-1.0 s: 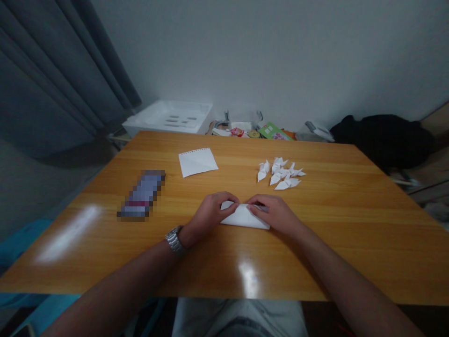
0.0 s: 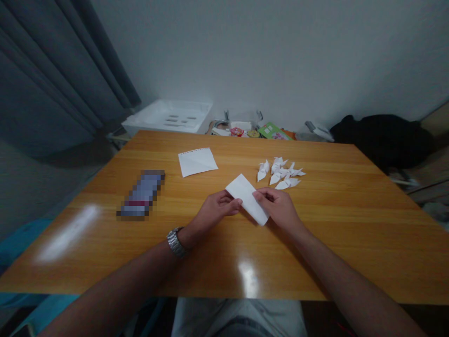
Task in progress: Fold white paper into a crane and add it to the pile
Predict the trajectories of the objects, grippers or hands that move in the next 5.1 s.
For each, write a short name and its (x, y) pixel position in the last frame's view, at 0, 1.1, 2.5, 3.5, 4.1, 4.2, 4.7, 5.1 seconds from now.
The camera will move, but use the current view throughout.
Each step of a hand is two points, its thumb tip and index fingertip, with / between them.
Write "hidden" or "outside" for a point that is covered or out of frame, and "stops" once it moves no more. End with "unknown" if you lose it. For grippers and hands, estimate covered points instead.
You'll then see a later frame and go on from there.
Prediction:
folded white paper: (248, 199) (247, 200) (246, 207) (248, 222) (241, 216) (242, 215) (246, 204) (247, 202)
left hand: (242, 202)/(242, 197) (242, 202)/(240, 202) (234, 193)/(228, 203) (237, 196)/(234, 200) (231, 191)/(230, 195) (231, 190)/(229, 195) (234, 193)/(233, 195) (238, 200)/(235, 206)
right hand: (254, 193)/(252, 197) (253, 193)/(251, 196) (250, 198)/(247, 202) (252, 195)/(251, 200) (246, 205)/(246, 211) (247, 205)/(246, 212) (253, 196)/(250, 202) (254, 195)/(251, 200)

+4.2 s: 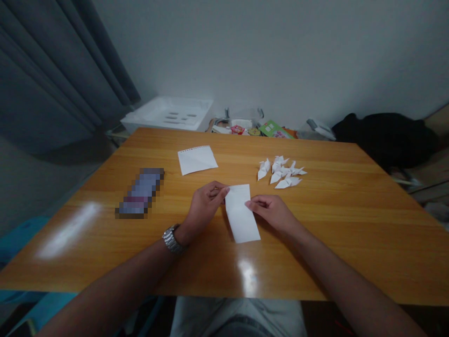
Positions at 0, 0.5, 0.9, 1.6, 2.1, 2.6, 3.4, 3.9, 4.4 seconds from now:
folded white paper: (241, 213) (246, 203) (247, 201) (245, 198) (247, 197) (244, 195) (246, 192) (243, 188) (244, 186)
left hand: (231, 189)/(228, 194) (234, 192)/(233, 193) (238, 198)/(235, 205) (237, 195)/(233, 200) (240, 202)/(238, 204) (239, 200)/(235, 205) (242, 206)/(240, 211) (240, 202)/(238, 207) (240, 199)/(237, 207)
right hand: (247, 203)/(246, 211) (253, 194)/(250, 200) (254, 193)/(251, 199) (251, 197)/(248, 202) (253, 194)/(252, 201) (250, 198)/(248, 202) (253, 194)/(251, 200) (251, 196)/(250, 202) (250, 198)/(250, 207)

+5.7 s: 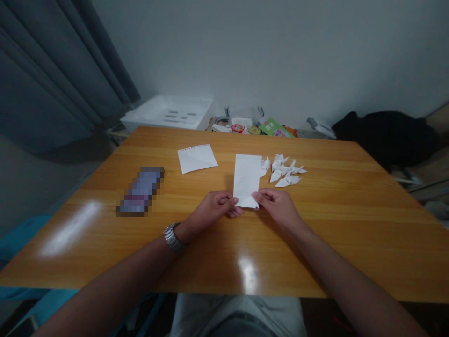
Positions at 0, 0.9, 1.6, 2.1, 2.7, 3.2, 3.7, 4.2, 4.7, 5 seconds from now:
folded white paper: (247, 182) (241, 187) (247, 209) (244, 216) (242, 215) (253, 208) (247, 192) (241, 189) stops
left hand: (240, 199)/(239, 209) (235, 192)/(231, 198) (239, 197)/(239, 201) (235, 193)/(236, 189) (232, 191)/(230, 191) (234, 205)/(239, 200) (236, 214)/(240, 200) (233, 211)/(238, 197) (229, 208)/(237, 198) (228, 207)/(237, 197)
right hand: (253, 192)/(254, 204) (247, 200)/(249, 207) (254, 192)/(257, 202) (249, 198)/(253, 208) (246, 202)/(249, 210) (254, 196)/(252, 200) (258, 191)/(255, 185) (240, 214)/(237, 197) (245, 217)/(243, 197) (263, 216)/(257, 201)

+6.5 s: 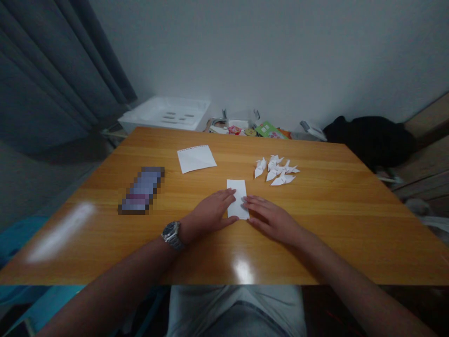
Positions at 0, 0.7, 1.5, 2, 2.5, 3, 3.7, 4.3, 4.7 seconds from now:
left hand: (237, 220)/(237, 200) (235, 217)/(238, 203) (233, 205)/(231, 204) (233, 201)/(231, 190) (232, 202)/(232, 193) (234, 198)/(233, 193) stops
right hand: (252, 221)/(242, 207) (251, 207)/(245, 207) (247, 194)/(249, 199) (245, 195)/(246, 199) (244, 198)/(243, 190) (244, 195)/(246, 197) stops

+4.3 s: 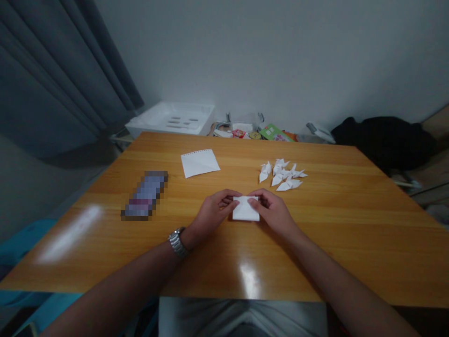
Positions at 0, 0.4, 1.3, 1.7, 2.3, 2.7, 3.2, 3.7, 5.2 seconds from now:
folded white paper: (246, 209) (246, 209) (243, 213) (242, 217) (241, 220) (248, 206) (248, 204) (249, 206) (243, 212)
left hand: (239, 203)/(240, 198) (239, 203)/(240, 197) (239, 203)/(238, 204) (241, 205)/(239, 205) (241, 207)/(240, 208) (240, 201)/(236, 200) (239, 199)/(234, 200) (239, 202)/(234, 202) (243, 200)/(240, 201)
right hand: (249, 200)/(248, 198) (249, 201)/(248, 199) (247, 204)/(247, 204) (245, 207)/(245, 210) (244, 211)/(242, 215) (252, 199)/(251, 204) (253, 197)/(252, 203) (254, 198)/(253, 204) (247, 204)/(247, 209)

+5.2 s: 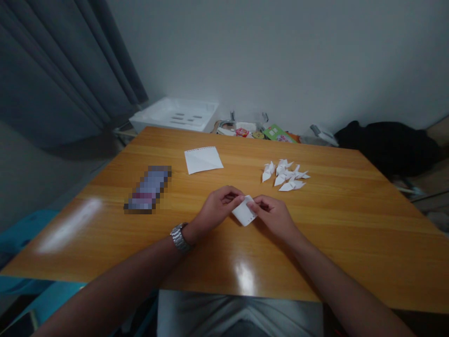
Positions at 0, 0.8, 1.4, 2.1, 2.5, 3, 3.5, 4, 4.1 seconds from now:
folded white paper: (244, 211) (242, 215) (248, 202) (245, 203) (241, 209) (242, 207) (245, 204) (248, 200) (248, 200)
right hand: (249, 203)/(248, 208) (246, 207)/(244, 211) (254, 197)/(254, 203) (252, 199)/(251, 204) (246, 205)/(244, 208) (248, 203)/(251, 212) (251, 200)/(255, 211) (254, 197)/(259, 208) (254, 196)/(258, 207)

